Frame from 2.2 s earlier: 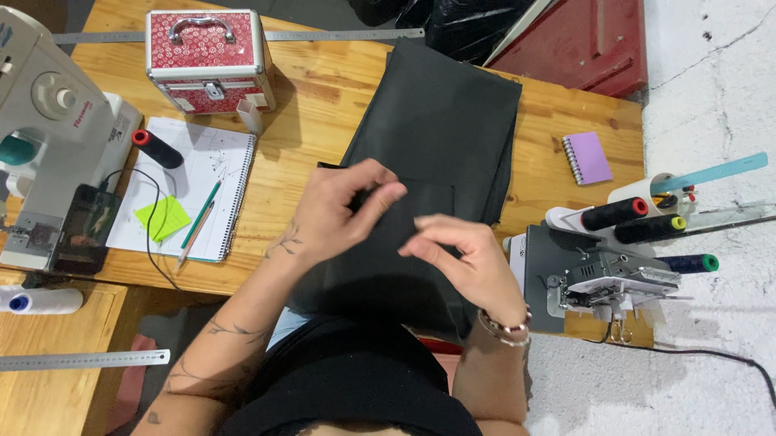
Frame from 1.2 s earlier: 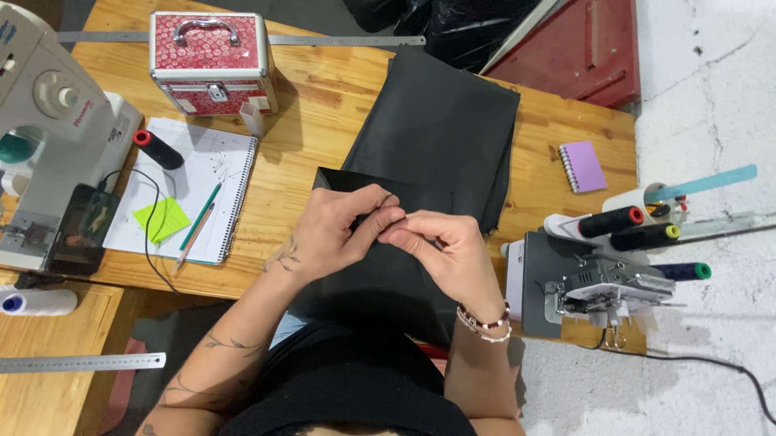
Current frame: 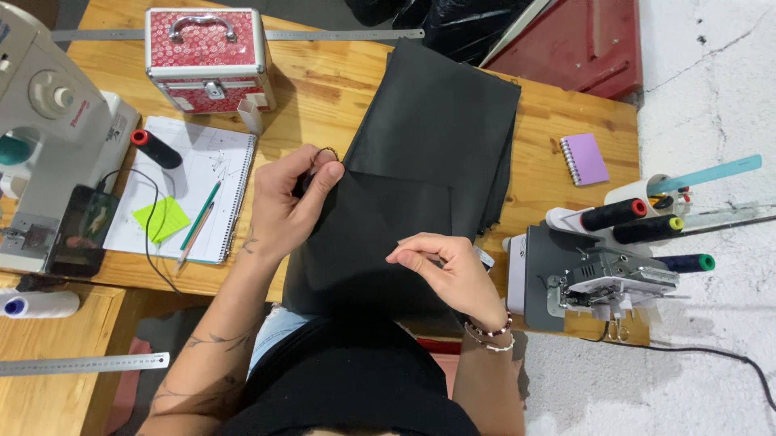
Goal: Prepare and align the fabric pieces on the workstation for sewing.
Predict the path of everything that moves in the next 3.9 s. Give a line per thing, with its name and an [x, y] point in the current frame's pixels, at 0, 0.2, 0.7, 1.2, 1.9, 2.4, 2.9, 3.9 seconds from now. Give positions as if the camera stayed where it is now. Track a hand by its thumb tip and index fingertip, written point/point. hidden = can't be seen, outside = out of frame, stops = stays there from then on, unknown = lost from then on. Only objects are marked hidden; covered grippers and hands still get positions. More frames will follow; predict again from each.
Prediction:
black fabric piece: [370, 252] [364, 261] [362, 248] [369, 237] [373, 226] [373, 222] [360, 238] [351, 249]
left hand: [336, 162]/[336, 181] [377, 184]/[376, 197] [366, 201]/[344, 149] [351, 205]/[364, 180] [359, 208]/[358, 178] [325, 193]/[336, 196] [305, 207]/[302, 203] [345, 211]/[344, 199]
right hand: [399, 252]/[389, 259] [387, 238]/[379, 238] [404, 220]/[411, 225] [378, 201]/[374, 184] [404, 171]/[399, 171] [425, 163]/[411, 164] [409, 199]/[396, 213] [369, 237]/[374, 229]

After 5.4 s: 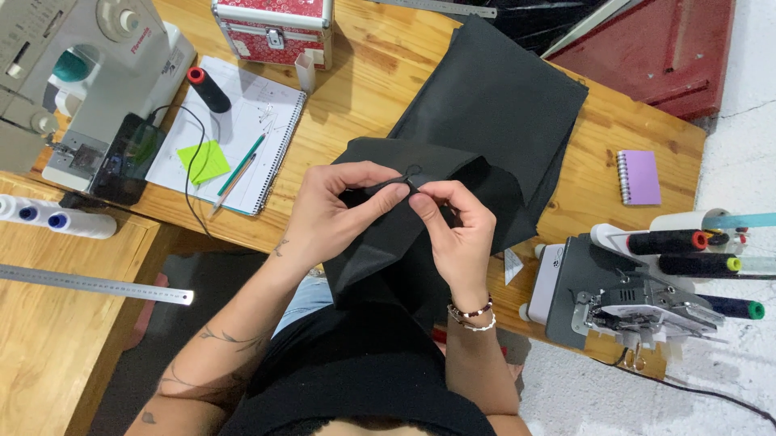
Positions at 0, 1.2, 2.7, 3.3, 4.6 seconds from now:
left hand: [403, 185]/[407, 182] [392, 241]/[393, 223] [406, 230]/[408, 206] [397, 227]/[404, 217] [399, 226]/[400, 213]
right hand: [413, 191]/[415, 192] [402, 205]/[400, 207] [432, 162]/[425, 169] [426, 172]/[424, 174] [431, 166]/[423, 171]

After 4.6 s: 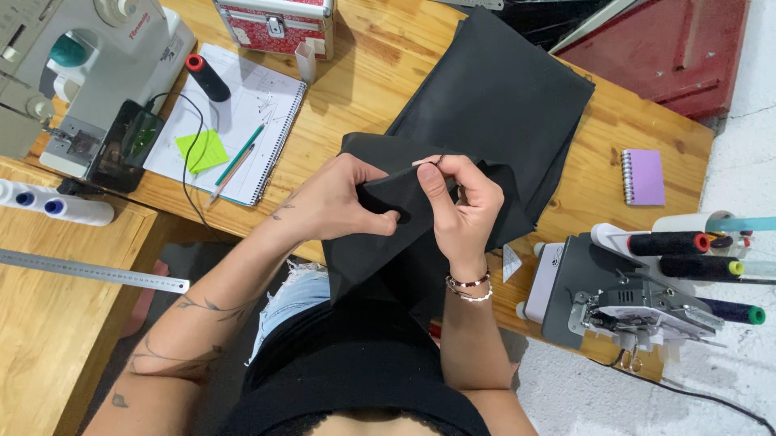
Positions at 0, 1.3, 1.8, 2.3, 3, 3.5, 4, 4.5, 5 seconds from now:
black fabric piece: [400, 236] [391, 243] [387, 241] [378, 226] [354, 190] [316, 194] [330, 180] [366, 153] [368, 148]
left hand: [393, 220]/[396, 207] [386, 223]/[391, 209] [380, 220]/[385, 212] [383, 209]/[389, 201] [332, 186]/[326, 186] [287, 186]/[282, 190] [307, 175]/[306, 175] [340, 180]/[342, 168] [344, 173]/[347, 163]
right hand: [426, 158]/[419, 163] [420, 163]/[414, 169] [416, 163]/[410, 164] [408, 146]/[405, 150] [313, 99]/[318, 101] [286, 124]/[291, 123] [300, 94]/[303, 86] [341, 156]/[346, 157] [340, 151]/[341, 152]

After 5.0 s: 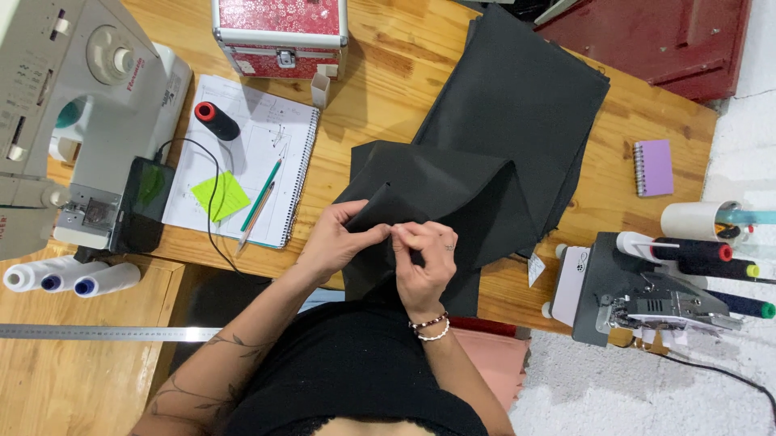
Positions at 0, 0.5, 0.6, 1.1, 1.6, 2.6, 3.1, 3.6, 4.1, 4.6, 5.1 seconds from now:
black fabric piece: [415, 212] [416, 211] [419, 211] [425, 218] [440, 236] [441, 332] outside outside outside outside outside
small sewing pin: [392, 228] [401, 228] [404, 228] [373, 246] stops
left hand: [387, 231]/[387, 218] [388, 220]/[391, 229] [390, 220]/[392, 230] [407, 223]/[407, 232] [403, 229]/[396, 225] [444, 420]/[441, 385] outside outside outside outside outside
right hand: [393, 226]/[397, 230] [403, 225]/[411, 226] [403, 228]/[411, 227] [443, 230]/[438, 211] [408, 297]/[412, 295] [478, 304]/[500, 277] outside outside outside outside outside

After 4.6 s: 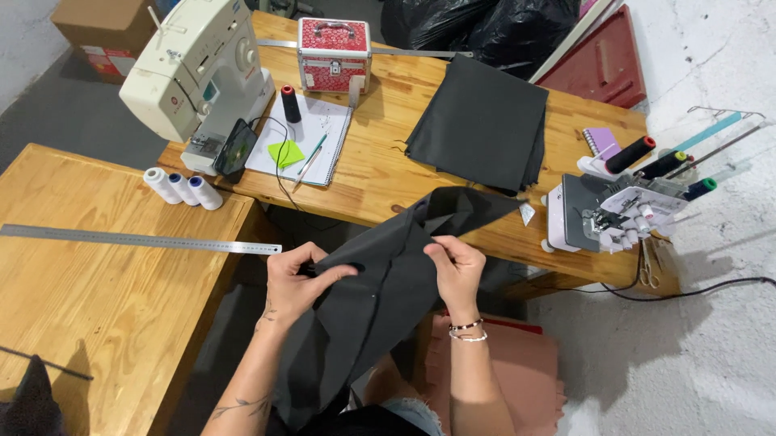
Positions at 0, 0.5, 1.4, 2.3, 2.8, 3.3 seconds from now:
black fabric piece: [361, 297] [395, 249] [470, 141] [483, 107] [490, 104] [489, 102]
left hand: [353, 267]/[332, 271] [365, 209]/[362, 236] [486, 91]/[484, 54] [493, 49]/[498, 54] [513, 44]/[516, 47] [516, 67]/[510, 57]
right hand: [426, 241]/[427, 243] [466, 175]/[468, 174] [506, 87]/[494, 96] [510, 61]/[505, 66] [524, 64]/[513, 73] [524, 48]/[518, 53]

